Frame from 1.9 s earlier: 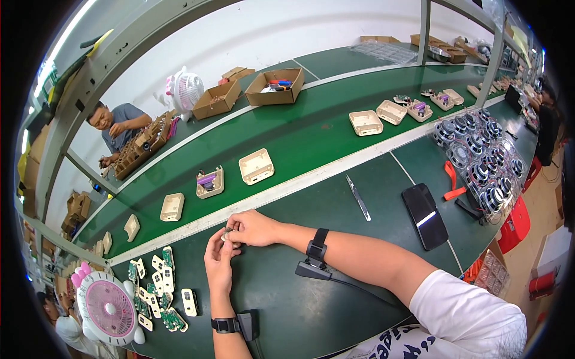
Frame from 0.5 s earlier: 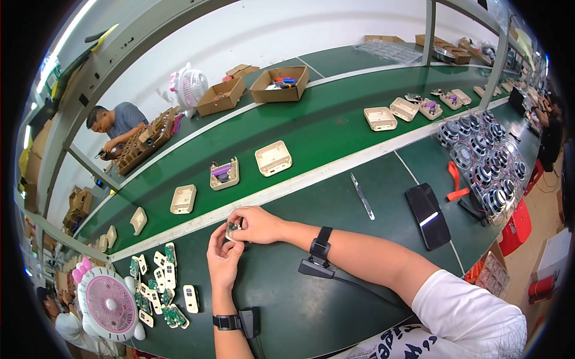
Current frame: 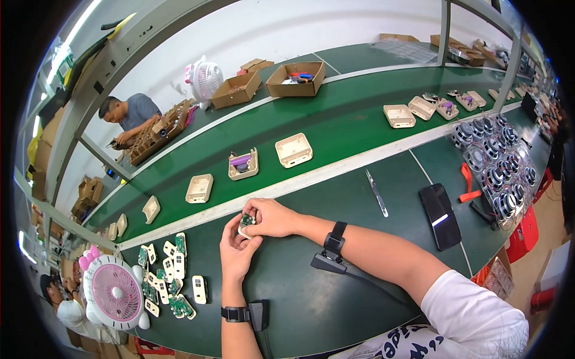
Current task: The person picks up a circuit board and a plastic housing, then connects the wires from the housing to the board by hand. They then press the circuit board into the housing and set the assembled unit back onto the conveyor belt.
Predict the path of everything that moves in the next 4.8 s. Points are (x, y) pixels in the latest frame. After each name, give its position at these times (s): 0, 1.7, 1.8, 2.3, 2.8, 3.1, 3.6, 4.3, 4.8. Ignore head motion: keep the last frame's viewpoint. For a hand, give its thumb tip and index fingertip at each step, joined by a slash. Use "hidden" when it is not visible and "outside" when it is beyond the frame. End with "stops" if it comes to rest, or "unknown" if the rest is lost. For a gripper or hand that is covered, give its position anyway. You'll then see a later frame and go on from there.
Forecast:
green circuit board on cream panel: (247, 223) (227, 227) (228, 226) (231, 225) (236, 225) (238, 225) (253, 230) (248, 232) (247, 230)
cream plastic housing with purple battery: (243, 164) (253, 212) (266, 217) (274, 228) stops
left hand: (260, 238)/(242, 215) (223, 224)/(218, 216) (224, 223)/(220, 215) (226, 223)/(223, 215) (234, 223)/(226, 212) (236, 224)/(227, 210) (248, 228)/(245, 215) (239, 224)/(245, 215) (240, 225)/(242, 212)
right hand: (246, 232)/(247, 216) (290, 202)/(289, 197) (302, 209)/(302, 205) (267, 223)/(269, 212) (257, 218)/(252, 213) (256, 222)/(250, 218) (251, 213)/(250, 211) (254, 223)/(252, 218) (256, 224)/(251, 219)

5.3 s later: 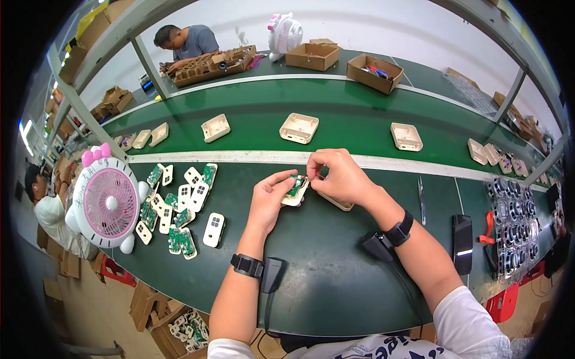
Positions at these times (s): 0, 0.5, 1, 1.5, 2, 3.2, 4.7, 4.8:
left hand: (293, 179)/(298, 171) (288, 177)/(298, 176) (290, 178)/(294, 168) (297, 183)/(293, 167) (299, 186)/(295, 171) (296, 183)/(291, 173) (302, 185)/(296, 175) (302, 187)/(295, 175)
right hand: (314, 180)/(315, 176) (311, 186)/(314, 184) (310, 180)/(311, 177) (308, 173)/(313, 170) (310, 174)/(323, 167) (315, 182)/(319, 172) stops

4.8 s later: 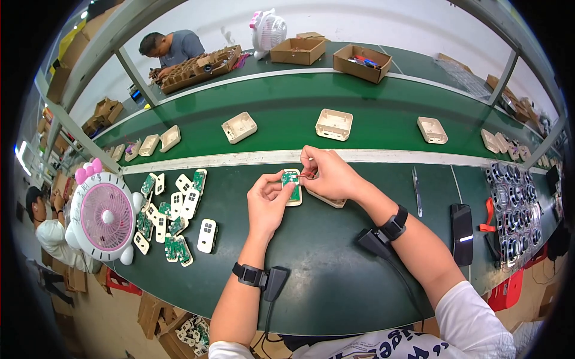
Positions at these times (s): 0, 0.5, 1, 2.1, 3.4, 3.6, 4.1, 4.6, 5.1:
green circuit board on cream panel: (291, 187) (294, 184) (298, 176) (410, 111) stops
cream plastic housing with purple battery: (328, 190) (328, 190) (322, 183) (424, 129) stops
left hand: (293, 185)/(286, 173) (291, 182)/(286, 171) (286, 184)/(278, 167) (286, 187)/(283, 193) (295, 194)/(293, 193) stops
right hand: (302, 179)/(310, 168) (303, 180)/(309, 164) (323, 206)/(316, 159) (331, 129)/(332, 132) (298, 192)/(294, 195) (299, 193)/(296, 196) stops

